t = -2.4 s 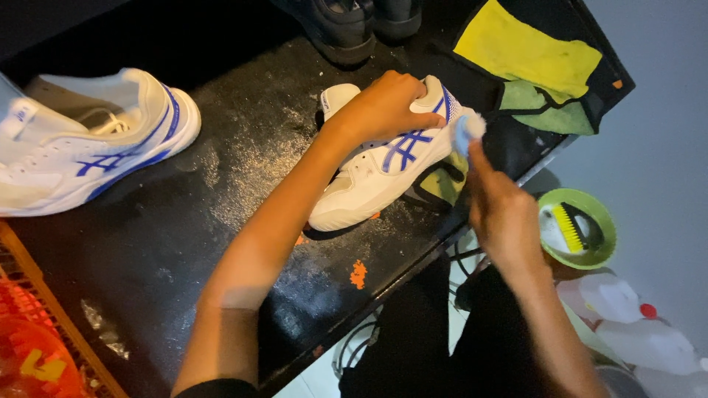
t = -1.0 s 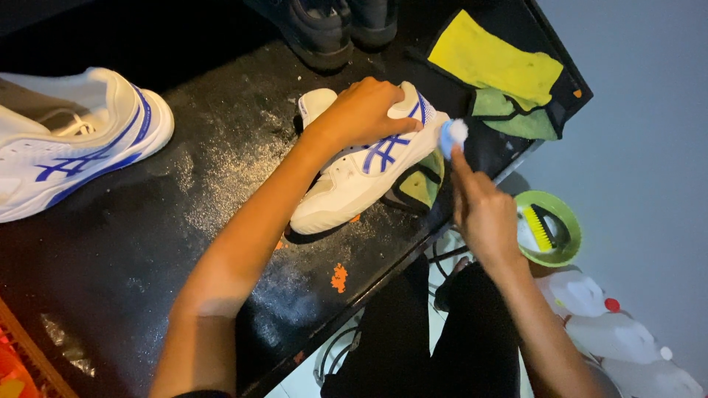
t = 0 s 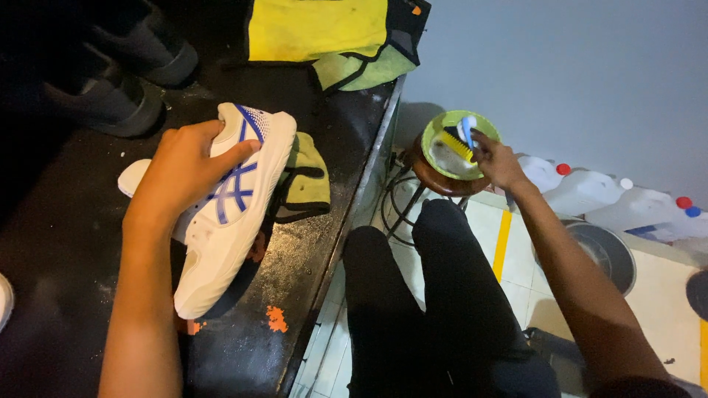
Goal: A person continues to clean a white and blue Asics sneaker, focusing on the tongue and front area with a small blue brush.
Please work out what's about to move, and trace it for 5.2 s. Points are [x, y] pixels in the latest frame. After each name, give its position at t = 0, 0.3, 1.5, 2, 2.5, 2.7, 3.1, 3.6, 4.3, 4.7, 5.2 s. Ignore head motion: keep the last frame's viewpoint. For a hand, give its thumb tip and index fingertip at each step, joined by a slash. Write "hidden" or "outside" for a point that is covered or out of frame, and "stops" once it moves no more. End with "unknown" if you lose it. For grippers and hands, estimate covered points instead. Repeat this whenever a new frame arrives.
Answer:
white and blue Asics sneaker: [230, 205] [236, 194] [230, 197] [227, 207] [234, 211] [232, 213] [229, 217] [223, 221] [220, 220] [225, 216] [228, 213]
blue brush with white bristles: [476, 144] [461, 156] [474, 168] [476, 169] [479, 171] [432, 167] [283, 195] [271, 203] [264, 231] [259, 253] [260, 234]
left hand: [252, 146]/[226, 158] [259, 138]/[224, 157] [257, 139]/[214, 158] [253, 148]/[219, 156] [256, 153]/[212, 167] [254, 156]/[212, 170] [245, 159]/[220, 166] [237, 159]/[215, 169] [237, 161]/[217, 167] [242, 158]/[218, 166] [244, 156]/[220, 162]
right hand: [476, 150]/[469, 138] [462, 166]/[460, 158] [473, 162]/[464, 147] [475, 164]/[472, 154] [478, 170]/[478, 152] [433, 174]/[430, 147] [335, 232]/[281, 198] [310, 233]/[269, 210] [322, 262]/[259, 235] [320, 282]/[257, 258] [315, 259]/[257, 237]

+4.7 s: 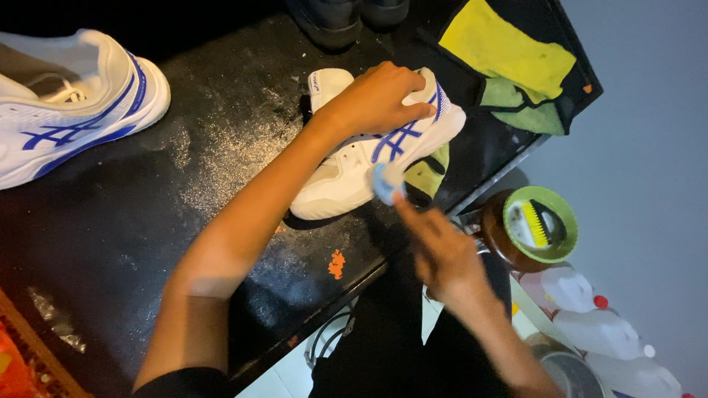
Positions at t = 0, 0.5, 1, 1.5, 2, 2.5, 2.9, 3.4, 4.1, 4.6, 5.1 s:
blue brush with white bristles: [396, 197] [418, 181] [404, 192] [396, 200] [423, 185] [399, 203] [392, 206] [408, 194] [410, 196] [399, 199] [409, 191]
left hand: [432, 112]/[403, 107] [434, 111]/[406, 105] [434, 111]/[405, 105] [433, 113]/[405, 106] [437, 108]/[408, 104] [437, 110]/[402, 104] [438, 109]/[410, 104] [442, 110]/[407, 105] [438, 108]/[402, 105] [436, 106]/[395, 100] [437, 104]/[394, 94]
right hand: [424, 252]/[401, 199] [442, 230]/[423, 182] [438, 242]/[408, 192] [427, 255]/[398, 203] [452, 236]/[423, 182] [426, 263]/[399, 205] [421, 260]/[391, 208] [438, 248]/[409, 196] [439, 251]/[410, 199] [428, 256]/[398, 204] [440, 248]/[409, 192]

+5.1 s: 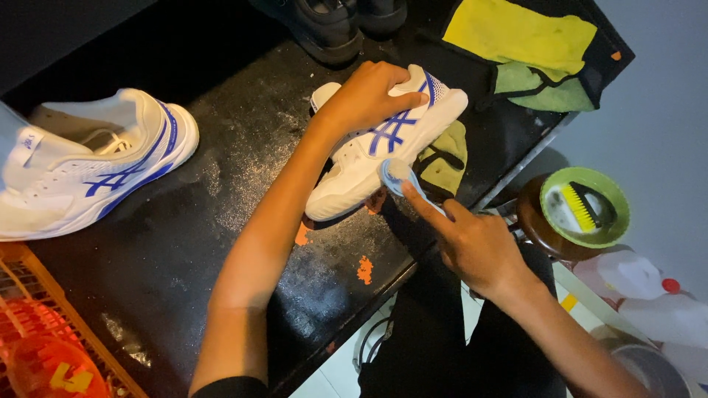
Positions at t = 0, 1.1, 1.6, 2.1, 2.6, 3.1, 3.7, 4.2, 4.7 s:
white and blue Asics sneaker: [383, 146] [381, 146] [382, 152] [383, 159] [387, 165] [382, 164] [384, 164] [390, 163] [390, 162]
blue brush with white bristles: [410, 187] [425, 169] [477, 123] [439, 152] [473, 118] [438, 163] [460, 141] [408, 213] [420, 208]
left hand: [427, 98]/[382, 95] [424, 99]/[380, 97] [427, 102]/[408, 110] [424, 107]/[413, 106] [430, 105]/[412, 111] [425, 108]/[417, 94] [426, 108]/[418, 96] [432, 111]/[412, 111] [434, 111]/[416, 110]
right hand: [451, 240]/[409, 188] [450, 219]/[427, 170] [491, 160]/[475, 119] [467, 201]/[442, 167] [488, 166]/[473, 117] [459, 205]/[444, 183] [474, 191]/[459, 145] [439, 256]/[409, 212] [452, 251]/[422, 206]

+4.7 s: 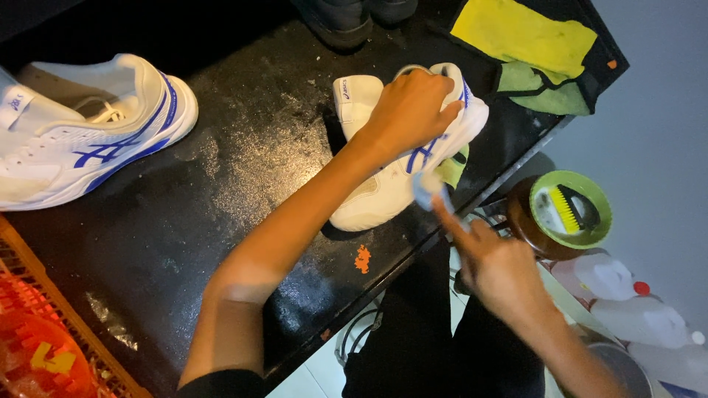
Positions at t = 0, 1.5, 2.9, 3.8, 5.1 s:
white and blue Asics sneaker: [407, 155] [411, 150] [411, 152] [411, 161] [423, 104]
blue brush with white bristles: [438, 202] [459, 174] [462, 174] [506, 126] [511, 134]
olive green cloth with black trim: [454, 168] [454, 168] [454, 168] [454, 168] [475, 151]
left hand: [459, 104]/[439, 102] [460, 98]/[430, 104] [456, 93]/[437, 106] [468, 106]/[454, 106] [467, 79]/[454, 69]
right hand: [467, 248]/[442, 201] [481, 222]/[463, 172] [487, 205]/[474, 192] [516, 168]/[503, 129] [477, 145]/[493, 130]

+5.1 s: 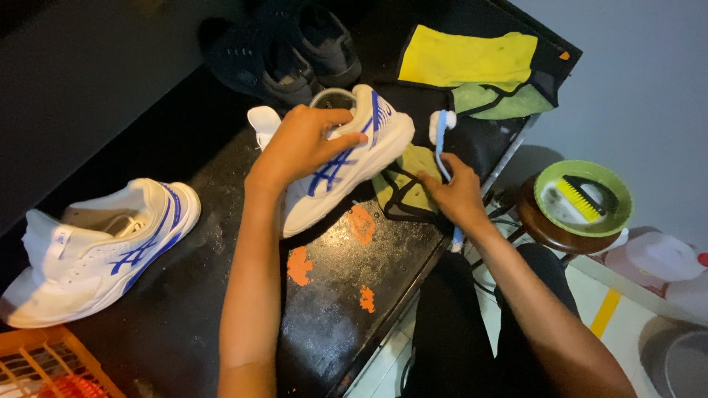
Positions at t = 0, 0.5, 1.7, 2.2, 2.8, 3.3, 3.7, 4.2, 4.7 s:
white and blue Asics sneaker: [337, 166] [335, 176] [340, 190] [347, 172] [350, 192] [346, 195] [338, 186] [341, 187] [340, 195]
blue brush with white bristles: [442, 160] [480, 133] [385, 194] [375, 260] [407, 130] [383, 181] [381, 211] [452, 141] [371, 173]
olive green cloth with black trim: [407, 186] [436, 154] [351, 186] [326, 264] [352, 160] [328, 210] [313, 237] [367, 185] [313, 202]
left hand: [363, 138]/[355, 132] [362, 150]/[354, 146] [357, 128]/[358, 140] [358, 122]/[333, 139] [352, 127]/[349, 148] [342, 123]/[342, 140] stops
right hand: [414, 178]/[428, 161] [467, 137]/[468, 135] [375, 221]/[378, 208] [361, 288]/[354, 255] [388, 151]/[394, 136] [375, 208]/[376, 197] [369, 234]/[369, 217] [434, 159]/[439, 123] [365, 199]/[371, 186]

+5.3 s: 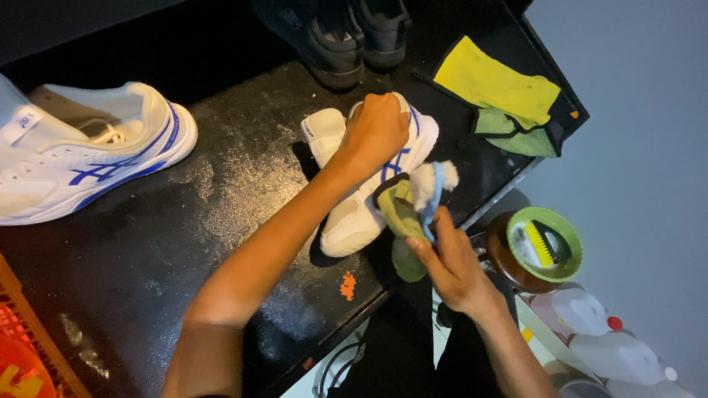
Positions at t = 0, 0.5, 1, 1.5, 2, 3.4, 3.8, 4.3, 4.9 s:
white and blue Asics sneaker: [376, 179] [378, 177] [375, 176] [378, 172] [375, 174] [377, 158] [375, 165] [375, 167] [381, 165]
blue brush with white bristles: [429, 212] [533, 184] [437, 158] [473, 202] [450, 138] [424, 193] [415, 195] [380, 234] [395, 225]
olive green cloth with black trim: [402, 218] [479, 210] [420, 172] [434, 229] [424, 164] [454, 180] stops
left hand: [400, 111]/[392, 122] [400, 112]/[390, 122] [397, 109]/[391, 119] [397, 109]/[389, 126] [399, 109]/[390, 129] [410, 102]/[388, 114] [419, 123]/[386, 115] [421, 127]/[389, 121] [425, 124]/[393, 114]
right hand: [420, 240]/[411, 220] [508, 201]/[524, 159] [422, 181]/[425, 172] [457, 218]/[448, 203] [433, 158]/[435, 149] [437, 219]/[427, 183] [429, 241]/[419, 195] [420, 283]/[385, 235] [421, 271]/[400, 226]

